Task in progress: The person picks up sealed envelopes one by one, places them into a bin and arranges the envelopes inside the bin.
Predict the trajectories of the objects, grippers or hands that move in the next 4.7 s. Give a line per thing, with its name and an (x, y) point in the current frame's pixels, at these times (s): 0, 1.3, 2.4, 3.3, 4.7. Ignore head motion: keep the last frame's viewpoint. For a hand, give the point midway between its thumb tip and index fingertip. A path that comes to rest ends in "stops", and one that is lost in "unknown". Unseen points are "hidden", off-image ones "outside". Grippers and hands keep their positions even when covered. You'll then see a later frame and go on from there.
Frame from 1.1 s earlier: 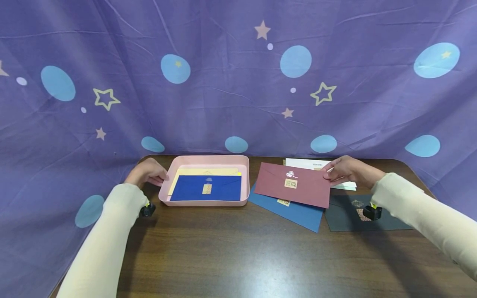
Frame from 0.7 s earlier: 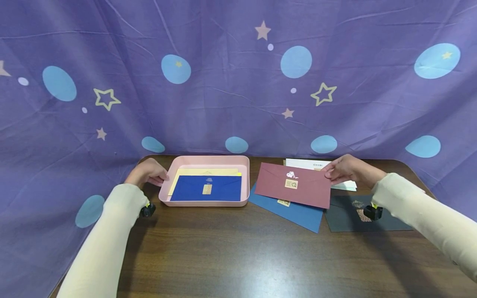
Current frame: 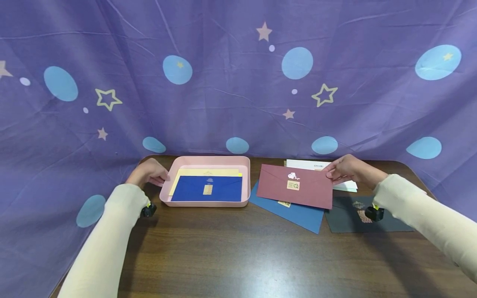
maroon envelope: (295, 186) (297, 188) (297, 176) (288, 163) (258, 166)
right hand: (320, 175) (319, 175) (320, 165) (313, 152) (283, 151)

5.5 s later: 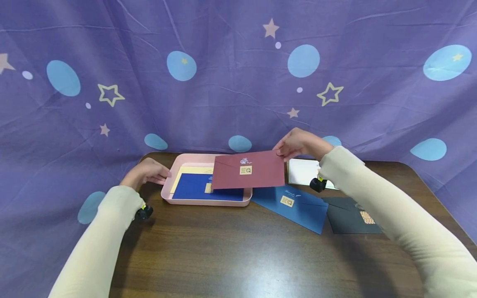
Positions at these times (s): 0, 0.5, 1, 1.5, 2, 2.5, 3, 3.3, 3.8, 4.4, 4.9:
maroon envelope: (248, 171) (240, 172) (236, 176) (225, 176) (218, 177) (215, 177) (212, 177) stops
right hand: (270, 153) (261, 153) (254, 158) (245, 160) (239, 161) stops

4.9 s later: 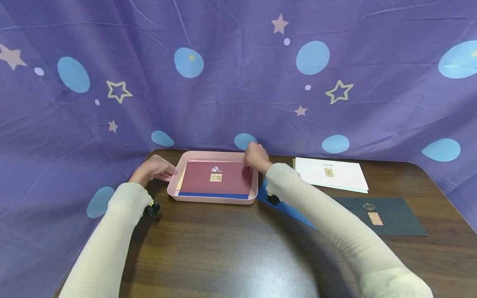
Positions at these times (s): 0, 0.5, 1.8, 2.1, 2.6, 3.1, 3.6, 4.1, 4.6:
steel-blue envelope with feather logo: (288, 210) (288, 210) (288, 210) (288, 210) (288, 210) (288, 210) (288, 210) (288, 210) (302, 202)
right hand: (242, 162) (243, 162) (241, 164) (245, 163) (265, 165) (287, 180) (303, 189) (309, 197) (310, 200)

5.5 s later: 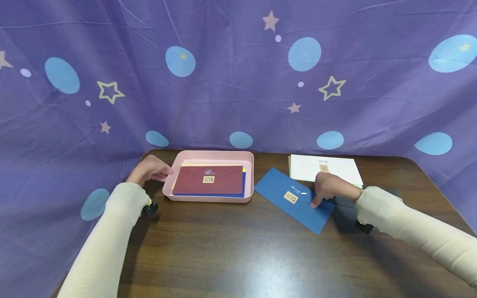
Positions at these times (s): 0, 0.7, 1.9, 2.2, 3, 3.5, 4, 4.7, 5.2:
steel-blue envelope with feather logo: (294, 199) (295, 200) (298, 196) (300, 193) (301, 188) (302, 182) (300, 177) (301, 174) (300, 167)
right hand: (310, 200) (312, 202) (319, 197) (320, 193) (329, 189) (329, 177) (326, 168) (327, 165) (327, 161)

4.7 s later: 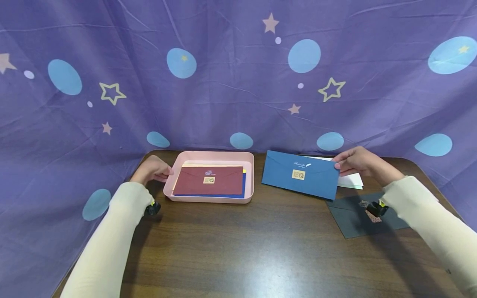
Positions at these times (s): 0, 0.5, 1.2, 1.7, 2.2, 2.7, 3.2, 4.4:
steel-blue envelope with feather logo: (300, 175) (300, 168) (293, 166) (286, 169) (274, 169) (263, 168) (259, 175) (245, 177)
right hand: (327, 165) (327, 162) (321, 158) (313, 159) (302, 158) (294, 157) (287, 160) (269, 161)

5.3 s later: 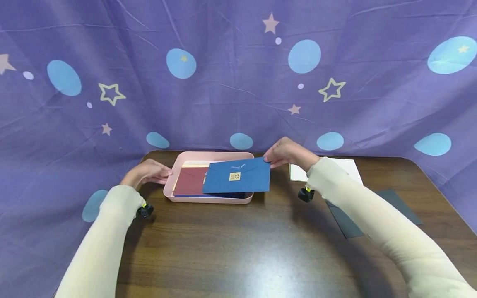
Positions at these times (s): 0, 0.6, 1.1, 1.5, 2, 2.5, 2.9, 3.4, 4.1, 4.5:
steel-blue envelope with feather logo: (237, 176) (232, 175) (226, 175) (224, 177) (222, 177) (218, 178) (218, 177) (216, 177) stops
right hand: (258, 160) (253, 158) (247, 159) (245, 161) (243, 161) (241, 161) stops

